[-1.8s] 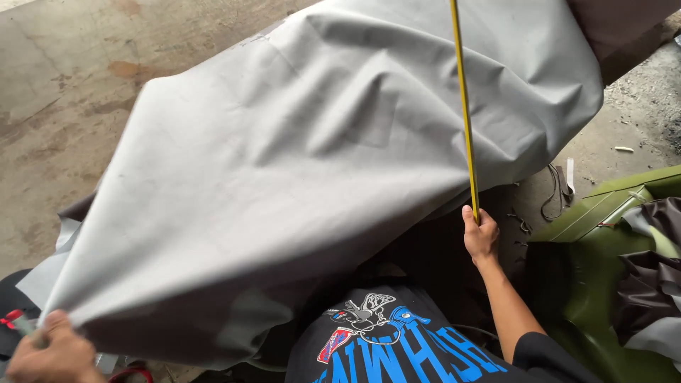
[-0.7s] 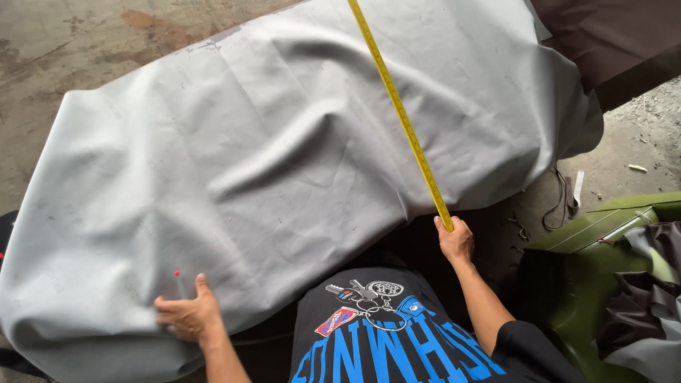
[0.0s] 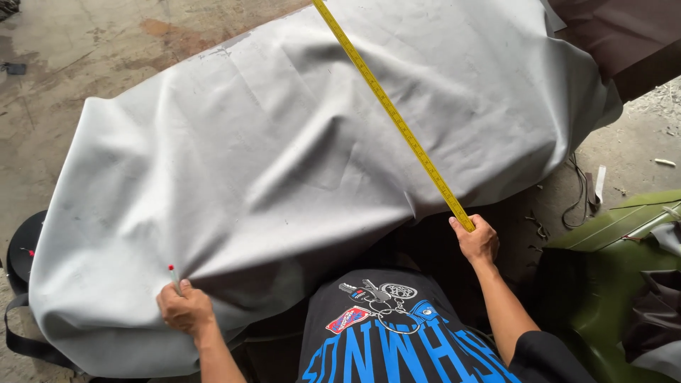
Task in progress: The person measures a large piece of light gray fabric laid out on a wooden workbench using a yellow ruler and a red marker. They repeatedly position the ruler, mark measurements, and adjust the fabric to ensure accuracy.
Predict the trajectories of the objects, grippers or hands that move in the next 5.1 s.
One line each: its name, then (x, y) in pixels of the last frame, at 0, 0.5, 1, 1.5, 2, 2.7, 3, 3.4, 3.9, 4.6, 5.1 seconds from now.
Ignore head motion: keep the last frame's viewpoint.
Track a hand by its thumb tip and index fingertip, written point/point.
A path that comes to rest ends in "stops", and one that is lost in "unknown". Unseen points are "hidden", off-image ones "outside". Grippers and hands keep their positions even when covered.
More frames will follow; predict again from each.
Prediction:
light gray fabric: (303, 165) (285, 168) (328, 154) stops
yellow ruler: (392, 112) (389, 109) (379, 112) (376, 120) (433, 80) (453, 44) (438, 46) (425, 52) (422, 54) (427, 57) (440, 51)
red-tipped marker: (174, 279) (90, 331) (248, 212) (333, 140) (384, 98) (359, 94) (350, 94) stops
left hand: (182, 283)/(178, 286) (108, 331)/(109, 333) (263, 218)/(249, 218) (336, 147)/(325, 137) (384, 104)/(377, 100) (350, 99)/(342, 89) (344, 101)/(331, 94) (339, 104)/(327, 95) (336, 107)/(325, 98) (342, 103)/(330, 94) (344, 106)/(332, 94)
right hand: (452, 219)/(464, 232) (472, 214)/(487, 227) (519, 161)/(535, 160) (509, 83)/(511, 76) (497, 52)/(515, 30) (475, 43)/(502, 32) (462, 46)/(490, 32) (457, 47)/(486, 33) (455, 48)/(484, 35) (466, 55)/(487, 38) (469, 49)/(487, 37)

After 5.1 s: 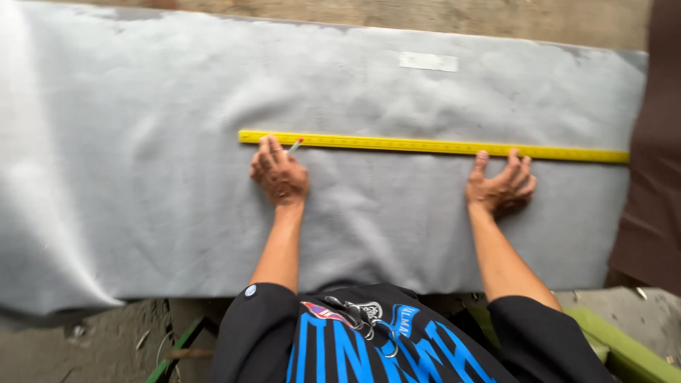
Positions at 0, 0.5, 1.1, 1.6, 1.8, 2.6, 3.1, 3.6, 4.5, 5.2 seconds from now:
yellow ruler: (436, 147) (437, 146) (425, 145) (426, 145) (428, 145) (448, 150) (436, 149) (413, 147) (411, 147) (419, 147)
red-tipped marker: (295, 147) (295, 145) (295, 147) (294, 147) (294, 147) (311, 144) (312, 159) (307, 160) stops
left hand: (285, 154)/(271, 137) (286, 153)/(268, 135) (288, 153)/(273, 136) (288, 152)/(275, 137) (288, 153)/(275, 136) (296, 150)/(301, 141) (297, 147)/(289, 136) (288, 147)/(281, 134) stops
right hand: (481, 154)/(512, 152) (484, 153)/(513, 152) (486, 153)/(527, 153) (485, 153)/(525, 154) (484, 154)/(524, 154) (506, 155)/(541, 159) (496, 152)/(531, 155) (490, 150)/(525, 152) stops

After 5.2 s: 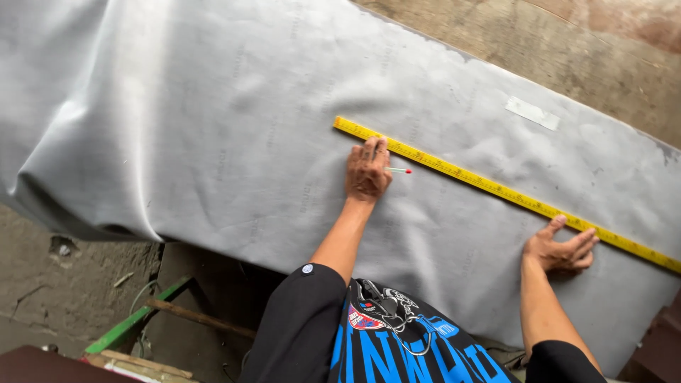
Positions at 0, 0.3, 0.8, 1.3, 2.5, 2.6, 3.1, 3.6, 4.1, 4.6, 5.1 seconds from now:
yellow ruler: (509, 194) (498, 193) (493, 189) (491, 187) (525, 209) (524, 208) (520, 207) (519, 206) (521, 206) (519, 205) (498, 211)
red-tipped marker: (398, 170) (394, 169) (393, 167) (391, 169) (558, 203) (552, 201) (526, 195) (524, 194) (526, 193) (536, 191) (470, 222)
left hand: (385, 152)/(383, 137) (378, 150)/(378, 136) (372, 149)/(373, 135) (384, 155)/(383, 146) (577, 206)/(576, 206) (564, 205)/(567, 204) (534, 199)/(540, 205) (533, 198)/(537, 204) (534, 195)/(539, 202) (556, 182)/(557, 174) (479, 211)/(472, 209)
right hand: (566, 217)/(598, 230) (564, 214)/(593, 229) (560, 213)/(587, 229) (543, 216)/(589, 234) (555, 222)/(597, 240) (559, 225)/(595, 240) (557, 226)/(595, 241) (559, 225)/(595, 240) (558, 225)/(596, 240) (560, 224)/(595, 239) (561, 235)/(594, 242)

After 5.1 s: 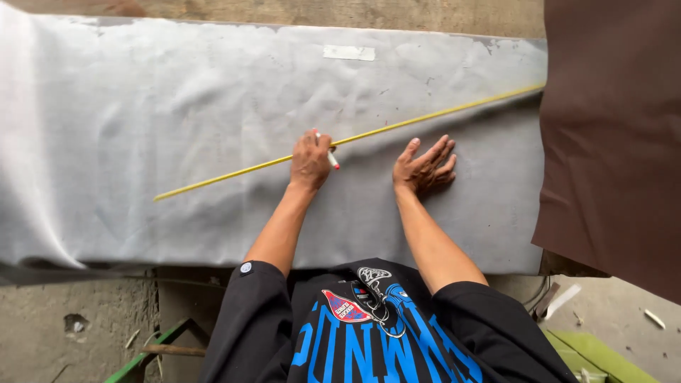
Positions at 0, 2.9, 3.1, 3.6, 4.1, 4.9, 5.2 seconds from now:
light gray fabric: (255, 149) (179, 33) (188, 43) (205, 87) (171, 69) (224, 64) (231, 100)
yellow ruler: (351, 139) hidden outside (90, 41) (213, 75) (213, 85) (212, 86)
red-tipped marker: (331, 157) hidden outside (73, 175) (225, 184) (238, 179) (236, 180)
right hand: (416, 142)/(447, 137) (267, 18)/outside (272, 25)/(300, 1) (422, 94)/(453, 97) (359, 85)/(361, 86) outside unknown

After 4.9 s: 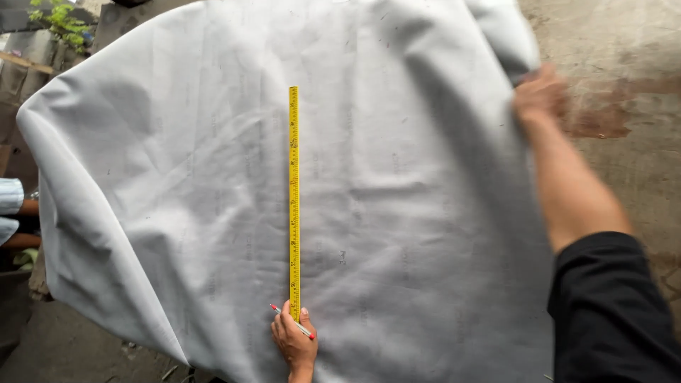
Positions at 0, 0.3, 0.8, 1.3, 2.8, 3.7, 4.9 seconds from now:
light gray fabric: (309, 191) (307, 214) (306, 240) (306, 240) (306, 240) (306, 198) (386, 195)
yellow ruler: (294, 213) (293, 213) (359, 240) (360, 297) (345, 306) (313, 254) (267, 293)
red-tipped marker: (295, 323) (293, 325) (363, 261) (322, 369) outside (280, 377) outside
left hand: (303, 312)/(287, 304) (301, 313)/(286, 304) (365, 243)/(346, 233) (318, 365)/(321, 355) outside outside/(289, 370) outside

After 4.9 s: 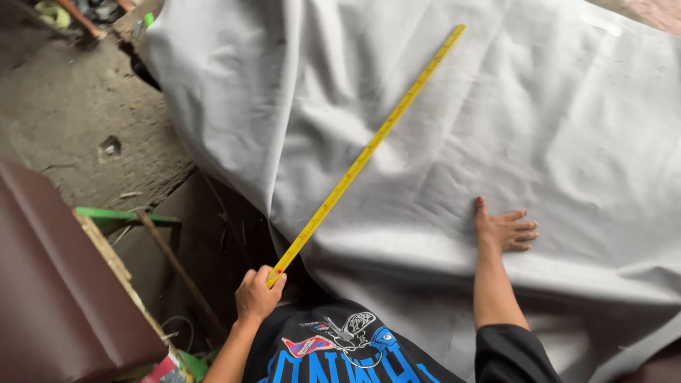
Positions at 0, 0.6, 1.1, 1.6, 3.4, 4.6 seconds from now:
light gray fabric: (436, 170) (435, 168) (434, 182) (433, 196) (429, 169) (440, 121)
yellow ruler: (367, 154) (376, 133) (327, 141) (249, 122) outside hidden
red-tipped marker: (276, 272) (283, 257) (234, 290) (201, 208) outside hidden
left hand: (283, 277)/(273, 278) (289, 261)/(280, 261) (240, 286)/(231, 293) (197, 210)/(199, 207) outside unknown
right hand: (486, 196)/(526, 213) (505, 195)/(507, 201) unknown

